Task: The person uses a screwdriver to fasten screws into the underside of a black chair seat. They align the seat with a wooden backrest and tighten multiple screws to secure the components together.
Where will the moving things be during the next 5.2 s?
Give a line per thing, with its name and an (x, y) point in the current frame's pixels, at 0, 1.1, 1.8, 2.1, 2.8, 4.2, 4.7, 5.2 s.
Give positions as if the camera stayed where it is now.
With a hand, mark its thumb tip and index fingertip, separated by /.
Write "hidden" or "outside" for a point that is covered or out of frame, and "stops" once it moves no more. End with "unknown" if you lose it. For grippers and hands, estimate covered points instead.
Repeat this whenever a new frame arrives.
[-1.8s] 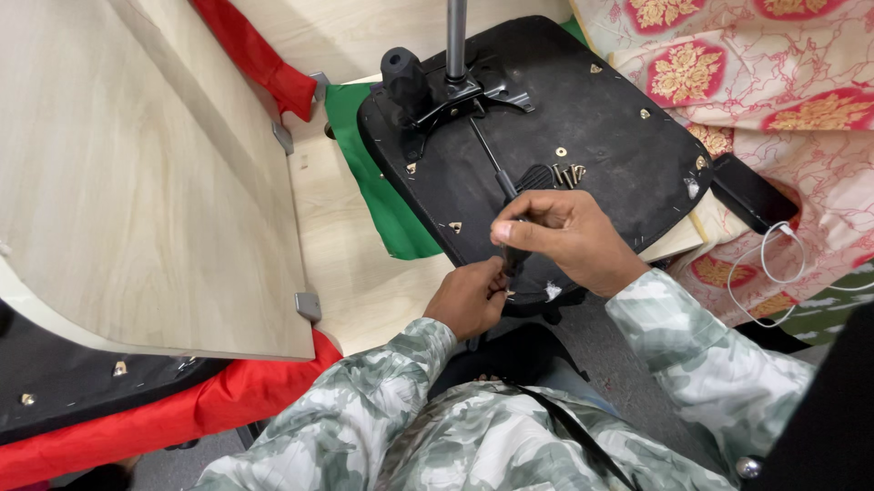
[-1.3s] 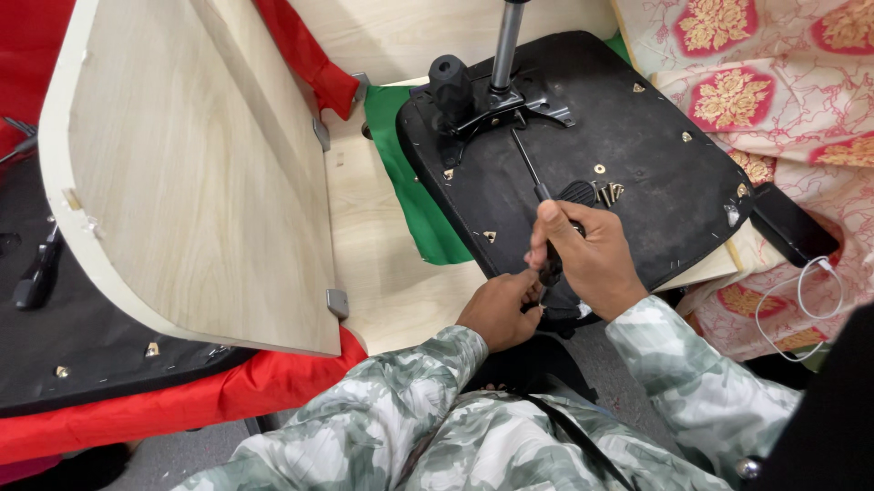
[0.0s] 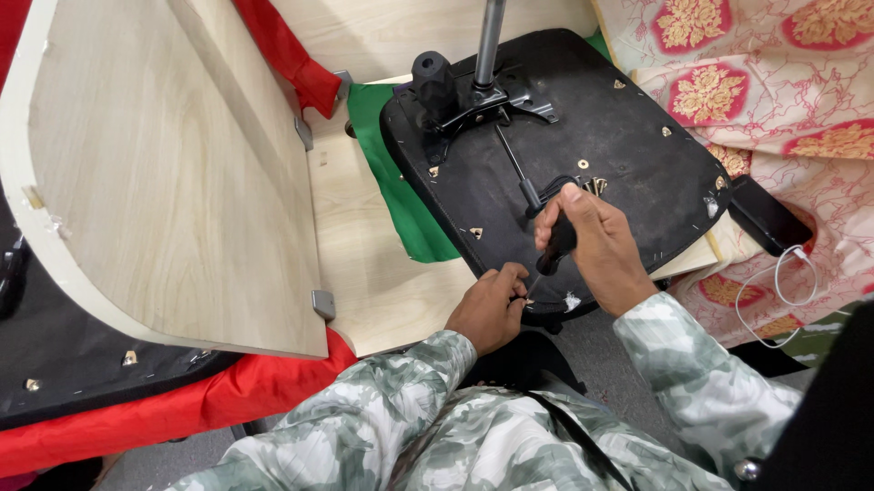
left hand: (519, 303)/(524, 276) (521, 301)/(522, 285) (528, 311)/(528, 286) (524, 307)/(530, 285) (518, 308)/(531, 292) (524, 303)/(526, 286) (525, 308)/(529, 291) (521, 302)/(526, 296)
right hand: (570, 186)/(548, 224) (562, 233)/(535, 243) (561, 199)/(544, 234) (557, 209)/(535, 224) (571, 197)/(553, 235) (546, 224)/(522, 238) (552, 212)/(551, 227) (552, 221)/(524, 240)

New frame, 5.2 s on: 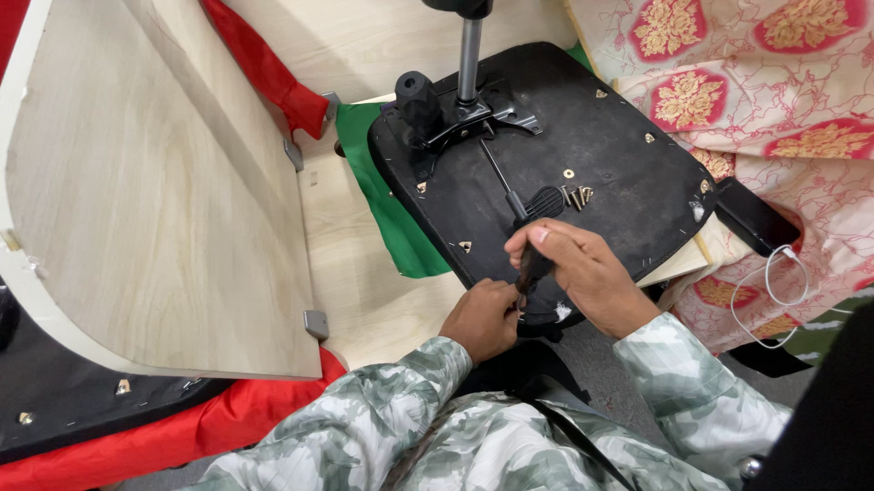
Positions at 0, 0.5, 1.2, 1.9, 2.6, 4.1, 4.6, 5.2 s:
black-handled screwdriver: (530, 271) (539, 274) (542, 277) (543, 268) (540, 279) (541, 271) (597, 260) (647, 240)
left hand: (515, 313)/(519, 306) (511, 310)/(519, 307) (515, 313)/(525, 285) (515, 313)/(515, 301) (520, 311)/(520, 307) (517, 310)/(520, 308) (544, 314)/(549, 288) (598, 238)/(596, 232)
right hand: (541, 232)/(514, 251) (537, 231)/(529, 220) (548, 241)/(548, 247) (570, 223)/(532, 235) (531, 249)/(522, 252) (515, 258)/(522, 267) (604, 222)/(603, 223) (657, 181)/(659, 195)

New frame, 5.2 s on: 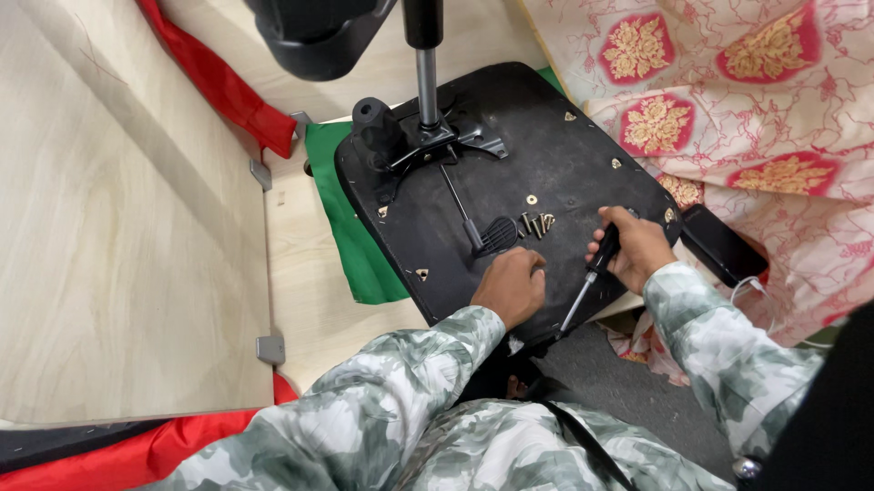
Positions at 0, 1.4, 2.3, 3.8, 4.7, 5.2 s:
black-handled screwdriver: (595, 269) (524, 202) (429, 223) (431, 233) (409, 238) (399, 228)
brass screw: hidden (514, 228) (417, 251) (416, 276) stops
left hand: (539, 270)/(540, 263) (442, 245)/(443, 242) (431, 268)/(428, 234) (415, 275)/(416, 272) (420, 283)/(424, 277) (421, 282)/(423, 276)
right hand: (603, 209)/(606, 222) (516, 213)/(529, 215) (424, 237)/(436, 236) (449, 156)/(430, 183) (431, 181)/(411, 204) (423, 175)/(404, 197)

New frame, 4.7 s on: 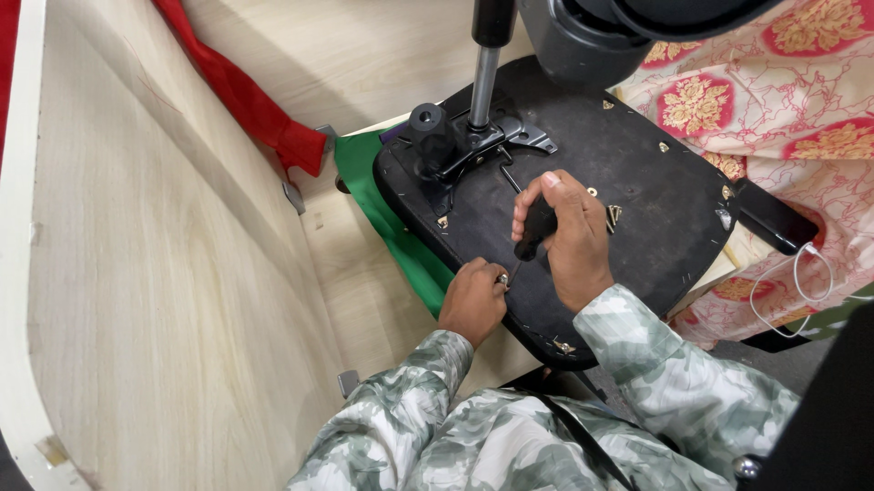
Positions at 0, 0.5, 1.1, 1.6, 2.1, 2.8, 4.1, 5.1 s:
black-handled screwdriver: (530, 241) (524, 232) (522, 237) (513, 241) (515, 240) (504, 245) (522, 242) (523, 239)
right hand: (554, 177)/(527, 204) (554, 171)/(526, 197) (540, 178)/(517, 206) (525, 184)/(504, 211) (526, 182)/(505, 211) (498, 190)/(476, 203) (510, 189)/(508, 218) (508, 199)/(519, 204)

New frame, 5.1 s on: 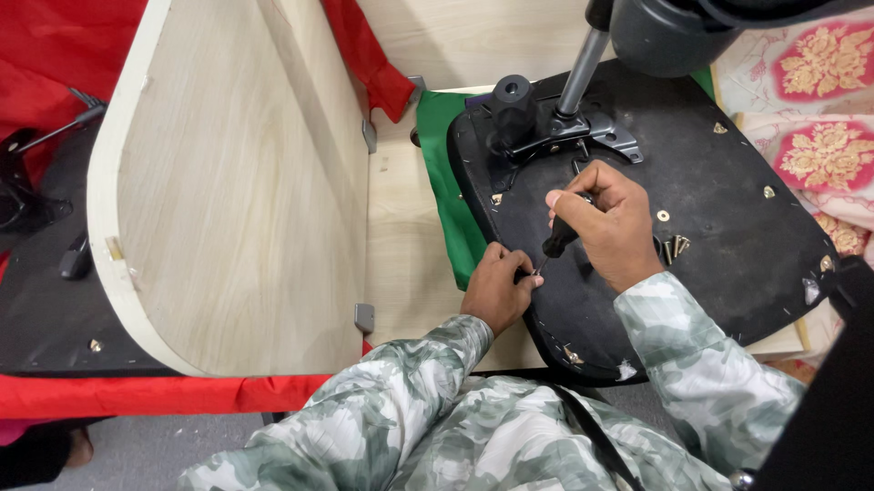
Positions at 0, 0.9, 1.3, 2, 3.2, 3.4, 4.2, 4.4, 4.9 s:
brass screw: (537, 274) (526, 270) (520, 267) (524, 269) stops
left hand: (539, 282)/(528, 273) (530, 275)/(520, 267) (522, 270)/(517, 262) (529, 273)/(522, 265) (528, 276)/(527, 267) stops
right hand: (555, 196)/(564, 205) (544, 197)/(537, 211) (547, 175)/(536, 199) (544, 184)/(548, 198) (543, 210)/(524, 214) (538, 187)/(538, 223) (532, 210)/(534, 208) (523, 219)/(544, 214) (559, 167)/(548, 200)

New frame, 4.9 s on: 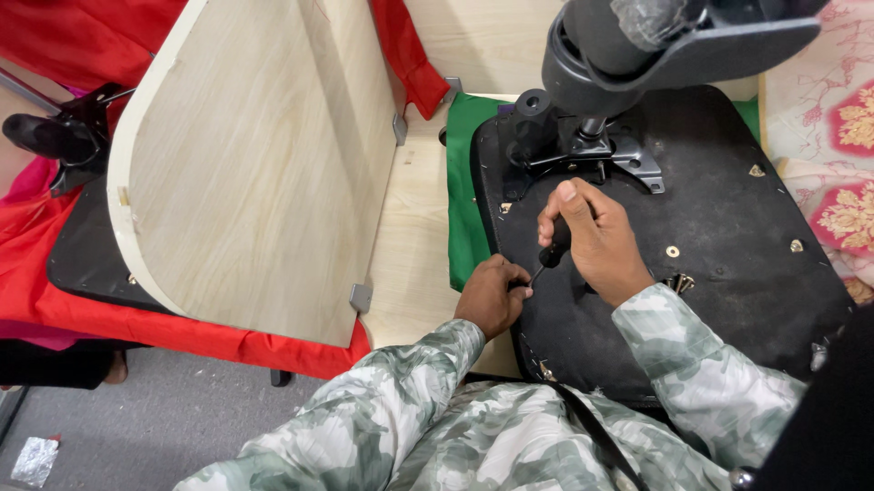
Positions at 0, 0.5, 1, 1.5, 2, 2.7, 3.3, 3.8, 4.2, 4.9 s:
right hand: (563, 186)/(549, 217) (549, 227)/(553, 230) (535, 212)/(532, 242) (537, 215)/(521, 226) (549, 211)/(542, 226) (566, 215)/(549, 225) (543, 218)/(520, 245) (557, 213)/(528, 225) (533, 226)/(548, 232) (557, 203)/(523, 220)

